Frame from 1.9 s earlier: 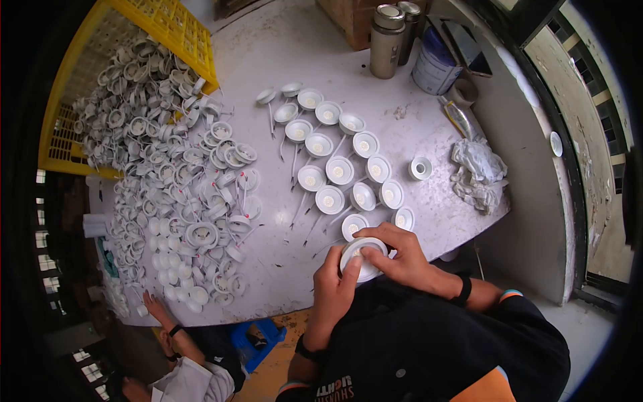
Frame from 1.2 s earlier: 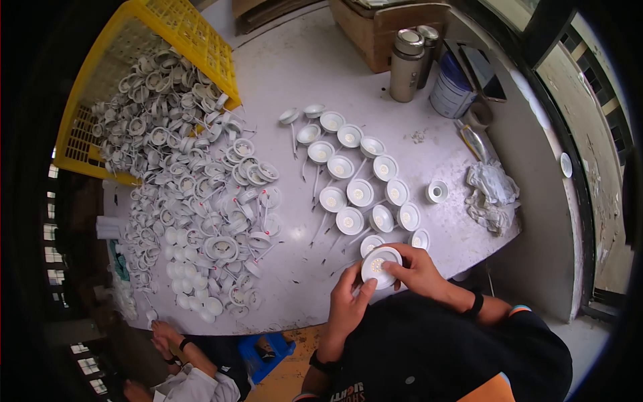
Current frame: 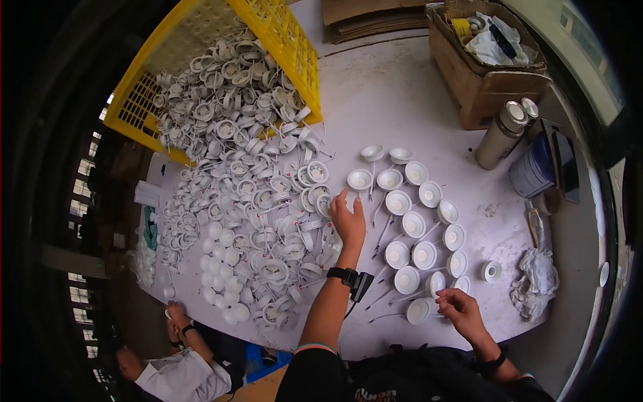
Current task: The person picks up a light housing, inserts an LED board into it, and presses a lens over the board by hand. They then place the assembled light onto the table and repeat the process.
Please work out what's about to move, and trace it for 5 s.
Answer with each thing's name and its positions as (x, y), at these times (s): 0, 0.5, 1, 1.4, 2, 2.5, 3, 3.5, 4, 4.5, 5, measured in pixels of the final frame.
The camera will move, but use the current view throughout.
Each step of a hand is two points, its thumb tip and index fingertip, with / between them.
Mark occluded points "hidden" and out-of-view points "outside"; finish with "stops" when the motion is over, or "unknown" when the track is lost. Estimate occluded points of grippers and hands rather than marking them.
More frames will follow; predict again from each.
white round light housing with wire: hidden (308, 209) (392, 360) (417, 367) (431, 343) (427, 334) (436, 342) (433, 363) (432, 363) (429, 342) (361, 219)
white conical lens cup: hidden hidden hidden hidden (505, 287) (494, 272) (475, 328) (440, 370) (433, 365) (430, 343) (361, 218)
left hand: (358, 197)/(345, 192) (316, 209)/(307, 212) (387, 353)/(382, 342) (409, 378)/(408, 361) (415, 351)/(421, 343) (410, 341)/(415, 339) (421, 348)/(426, 340) (415, 365)/(421, 348) (420, 360)/(421, 351) (417, 345)/(416, 338) (354, 221)/(359, 227)
right hand: (441, 304)/(438, 294) (443, 319)/(442, 310) (412, 359)/(411, 337) (420, 362)/(421, 348) (454, 328)/(448, 317) (486, 283)/(501, 260) (465, 341)/(483, 308) (437, 370)/(450, 335) (439, 358)/(438, 341) (431, 338)/(427, 320) (439, 308)/(434, 297)

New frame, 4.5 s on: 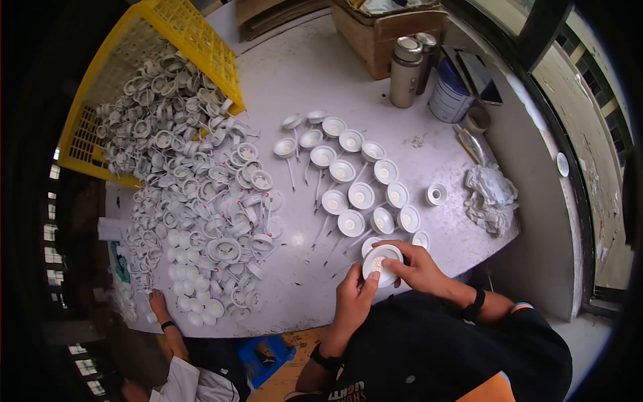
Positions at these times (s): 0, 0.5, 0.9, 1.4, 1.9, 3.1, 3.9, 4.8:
white round light housing with wire: (383, 264) (292, 179) (297, 169) stops
white round light housing with wire: (272, 200) (272, 200) (272, 201) (272, 201) (270, 212) (384, 262) (377, 257) (389, 274)
white conical lens cup: (383, 264) (291, 178) (297, 168) stops
white conical lens cup: hidden hidden hidden hidden hidden (446, 194) (441, 192) (395, 272)
left hand: (374, 273)/(372, 269) (285, 182)/(293, 187) (292, 173)/(291, 180) (265, 197)/(259, 204) (276, 242)/(279, 243) (378, 278)/(376, 272) (370, 271)/(372, 267) (379, 287)/(380, 280)
right hand: (384, 261)/(374, 245) (384, 232)/(377, 224) (392, 231)/(385, 226) (390, 245)/(384, 238) (388, 254)/(379, 250) (380, 275)/(372, 254) (437, 205)/(443, 181) (399, 280)/(394, 241)

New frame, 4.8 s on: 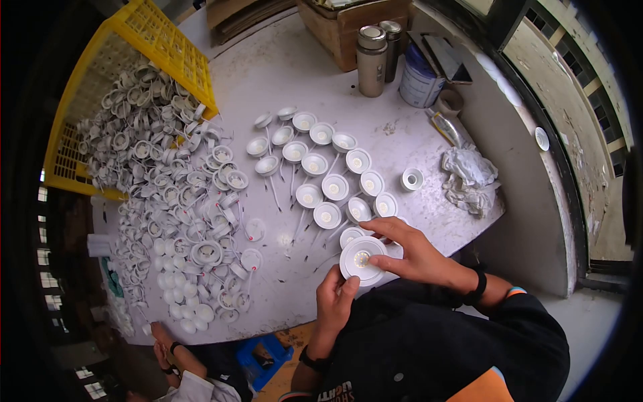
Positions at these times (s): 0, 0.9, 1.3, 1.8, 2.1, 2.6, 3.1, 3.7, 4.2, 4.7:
white round light housing with wire: (363, 261) (359, 260) (357, 261) (354, 252) (331, 232) (284, 183) (279, 184) stops
white round light housing with wire: (255, 229) (255, 229) (255, 229) (255, 229) (255, 229) (255, 229) (260, 237) (349, 274) (361, 264) (343, 246)
white conical lens cup: (364, 258) (358, 260) (356, 260) (354, 251) (330, 231) (284, 182) (279, 184) stops
left hand: (354, 276)/(356, 269) (350, 263)/(346, 258) (348, 258)/(343, 256) (347, 263)/(343, 260) (331, 246)/(331, 247) (286, 187)/(280, 196) (254, 230)/(251, 232) (316, 266)/(317, 252) (354, 280)/(354, 276) (332, 257)/(339, 251)
right hand: (373, 267)/(364, 227) (365, 254)/(354, 235) (360, 253)/(352, 236) (364, 249)/(356, 230) (344, 236)/(344, 209) (359, 233)/(354, 218) (354, 245)/(348, 232) (345, 272)/(342, 270) (352, 272)/(349, 260) (397, 197)/(398, 183)

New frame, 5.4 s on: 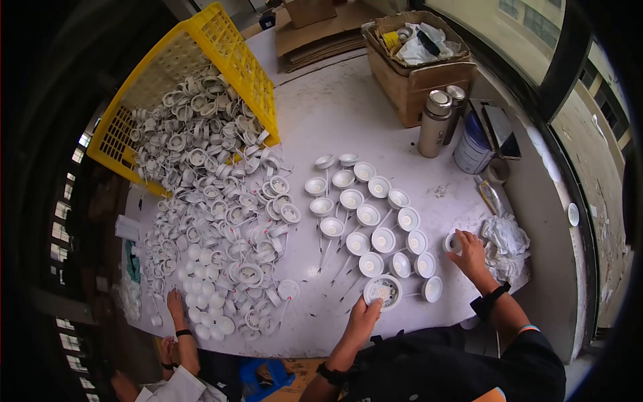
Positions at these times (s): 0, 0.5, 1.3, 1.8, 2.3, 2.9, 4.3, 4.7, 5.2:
white round light housing with wire: (383, 292) (379, 301) (394, 313) (393, 313) (394, 313) (396, 311) (337, 254) stops
white round light housing with wire: (288, 289) (288, 289) (288, 289) (288, 289) (288, 289) (288, 289) (288, 289) (311, 295) (390, 323)
white conical lens cup: (453, 243) (426, 275) (394, 313) (393, 313) (394, 313) (396, 311) (337, 254) stops
left hand: (379, 299)/(382, 297) (379, 308)/(382, 299) (383, 317)/(387, 310) (385, 312)/(383, 307) (390, 317)/(386, 306) (384, 313)/(389, 308) (300, 295)/(290, 288) (308, 307)/(305, 305) (377, 333)/(379, 322)
right hand: (450, 256)/(458, 231) (426, 291)/(432, 261) (402, 310)/(397, 289) (400, 309)/(398, 291) (397, 309)/(390, 293) (407, 287)/(393, 293) (406, 290)/(403, 288) (404, 303)/(399, 297) (383, 325)/(383, 318)

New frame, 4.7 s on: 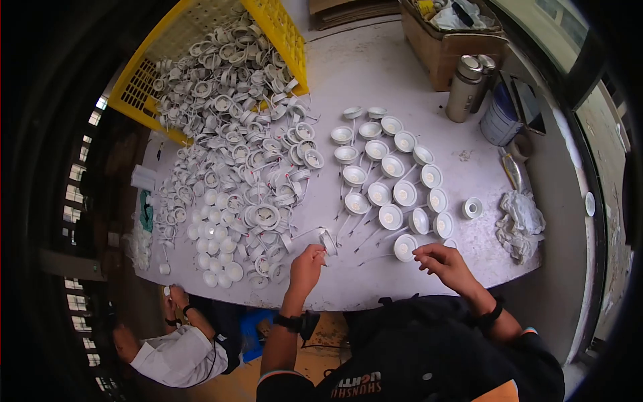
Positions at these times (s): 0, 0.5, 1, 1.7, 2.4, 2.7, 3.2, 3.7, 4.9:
white round light housing with wire: (327, 242) (409, 273) (397, 263) (407, 264) (410, 266) (419, 253) (426, 260) (421, 265) (366, 232)
white conical lens cup: (472, 208) (472, 208) (474, 208) (473, 209) (476, 209) (454, 228) (426, 259) (418, 268) (366, 232)
left hand: (322, 254)/(319, 252) (394, 281)/(396, 270) (391, 272)/(393, 268) (399, 271)/(401, 266) (402, 273)/(404, 270) (403, 261)/(409, 263) (407, 269)/(410, 268) (409, 267)/(405, 266) (359, 236)/(356, 234)
right hand: (423, 256)/(417, 250) (401, 272)/(401, 267) (470, 215)/(475, 201) (469, 219)/(481, 197) (471, 217)/(483, 200) (451, 245)/(462, 213) (426, 273)/(431, 231) (427, 262)/(422, 243) (416, 258)/(414, 239)

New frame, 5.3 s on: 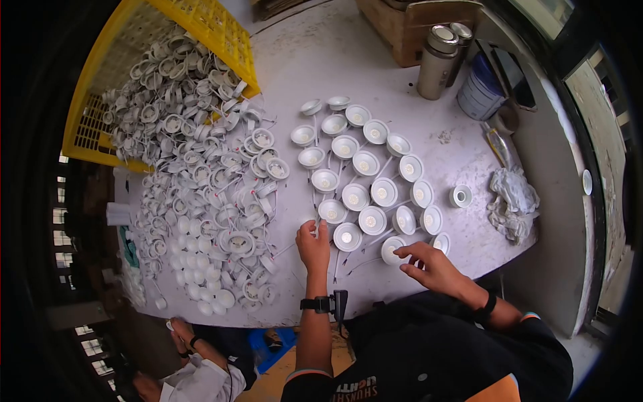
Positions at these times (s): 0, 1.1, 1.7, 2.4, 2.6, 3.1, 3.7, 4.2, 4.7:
white round light housing with wire: (333, 211) (373, 281) (326, 228) (332, 208) stops
white round light housing with wire: (267, 263) (267, 263) (267, 263) (267, 263) (270, 260) (354, 319) (372, 288) (406, 288) (397, 276)
white conical lens cup: (333, 211) (373, 281) (326, 228) (332, 208) stops
left hand: (324, 222)/(315, 223) (358, 286)/(358, 267) (315, 229)/(317, 228) (284, 259)/(280, 257) (274, 265)/(275, 266) (323, 320)/(327, 311) (373, 309)/(371, 290) (398, 306)/(396, 289) (392, 291)/(391, 284)
right hand: (403, 269)/(398, 253) (378, 276)/(373, 259) (389, 250)/(383, 232) (395, 257)/(388, 250) (390, 266)/(385, 259) (379, 311)/(363, 289) (405, 317)/(405, 287) (396, 299)/(395, 279) (467, 201)/(474, 182)

